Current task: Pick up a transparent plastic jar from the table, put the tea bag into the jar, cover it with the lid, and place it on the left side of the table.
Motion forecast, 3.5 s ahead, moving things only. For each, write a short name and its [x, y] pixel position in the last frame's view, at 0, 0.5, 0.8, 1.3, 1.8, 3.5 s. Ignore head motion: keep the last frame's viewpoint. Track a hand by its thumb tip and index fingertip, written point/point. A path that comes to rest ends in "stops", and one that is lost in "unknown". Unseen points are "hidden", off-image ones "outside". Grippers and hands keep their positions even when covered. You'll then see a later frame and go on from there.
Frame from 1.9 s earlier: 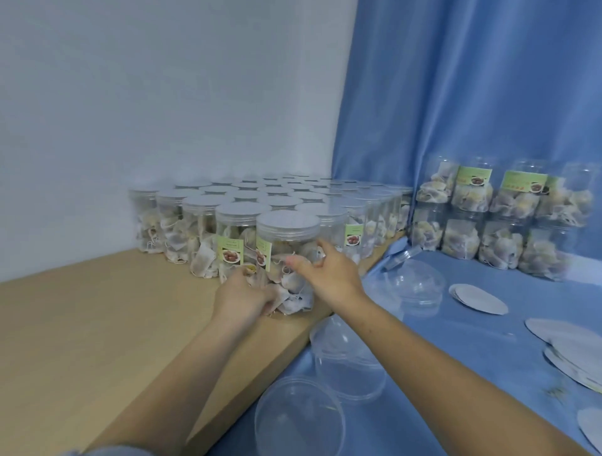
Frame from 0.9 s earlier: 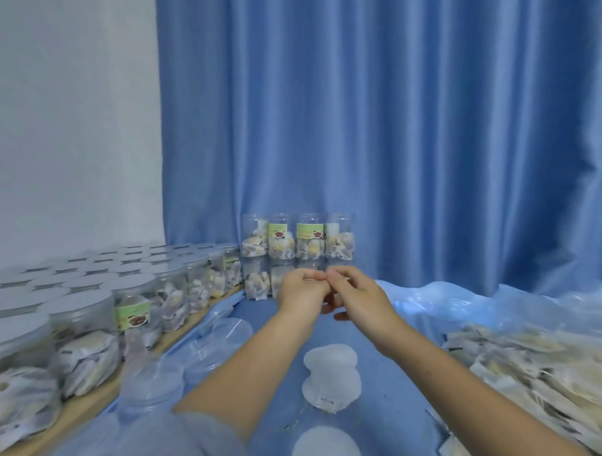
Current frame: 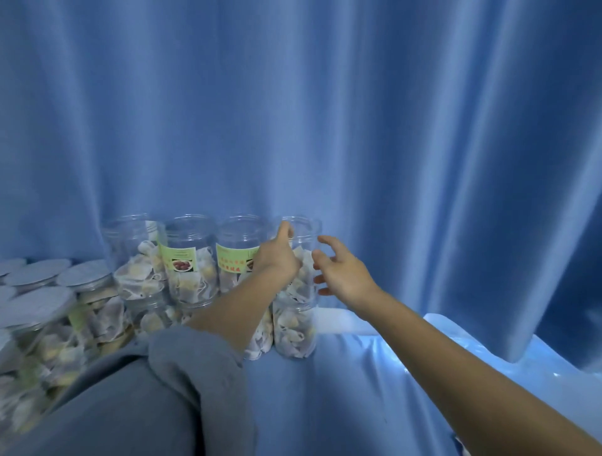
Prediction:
clear plastic jar of tea bags: [299, 260] [311, 325] outside hidden hidden hidden
left hand: [298, 257]/[292, 238] [306, 339]/[289, 321] outside unknown
right hand: [314, 249]/[314, 236] [314, 345]/[344, 276] outside unknown

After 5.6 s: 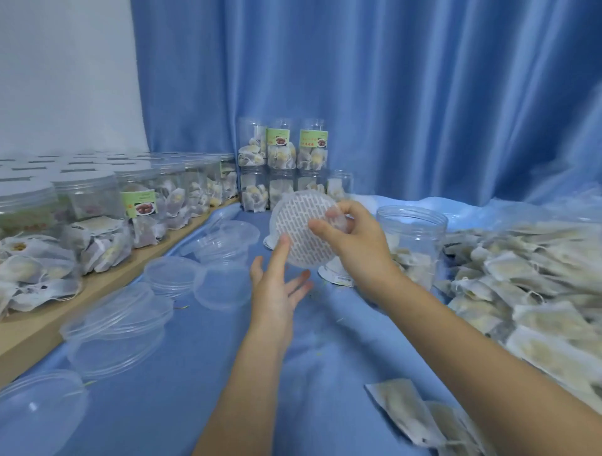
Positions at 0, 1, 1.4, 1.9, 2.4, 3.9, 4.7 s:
clear plastic jar of tea bags: [411, 249] [411, 249] [402, 262] [351, 244] [326, 278] [321, 273] [365, 256]
round white printed seal liner: [309, 228] [434, 194] [481, 206] [431, 227] [395, 272] [386, 278] [377, 216]
clear plastic screw lid: [305, 228] [460, 191] [503, 203] [450, 226] [399, 272] [390, 279] [388, 218]
left hand: [285, 240]/[278, 242] [428, 183]/[431, 176] [423, 261]/[382, 193] [385, 275]/[370, 204] [353, 312]/[357, 239] [338, 302]/[352, 239] [397, 283]/[345, 229]
right hand: [307, 219]/[324, 215] [394, 221]/[431, 179] [459, 208]/[491, 189] [412, 229]/[424, 208] [396, 311]/[372, 224] [361, 304]/[377, 234] [369, 273]/[384, 224]

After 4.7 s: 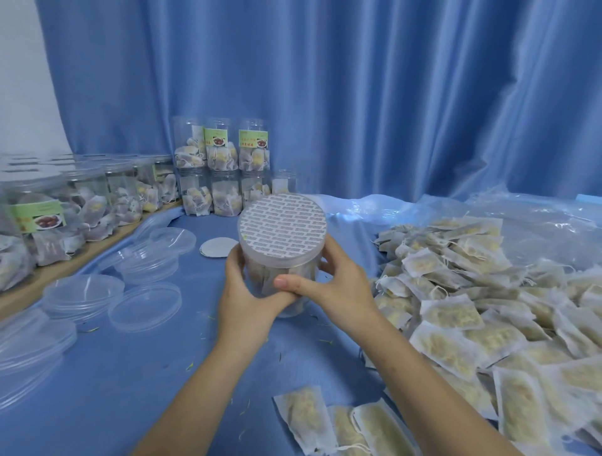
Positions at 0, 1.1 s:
clear plastic jar of tea bags: [282, 263] outside
round white printed seal liner: [282, 225] outside
clear plastic screw lid: [282, 229] outside
left hand: [303, 292]/[258, 238] outside
right hand: [274, 284]/[294, 232] outside

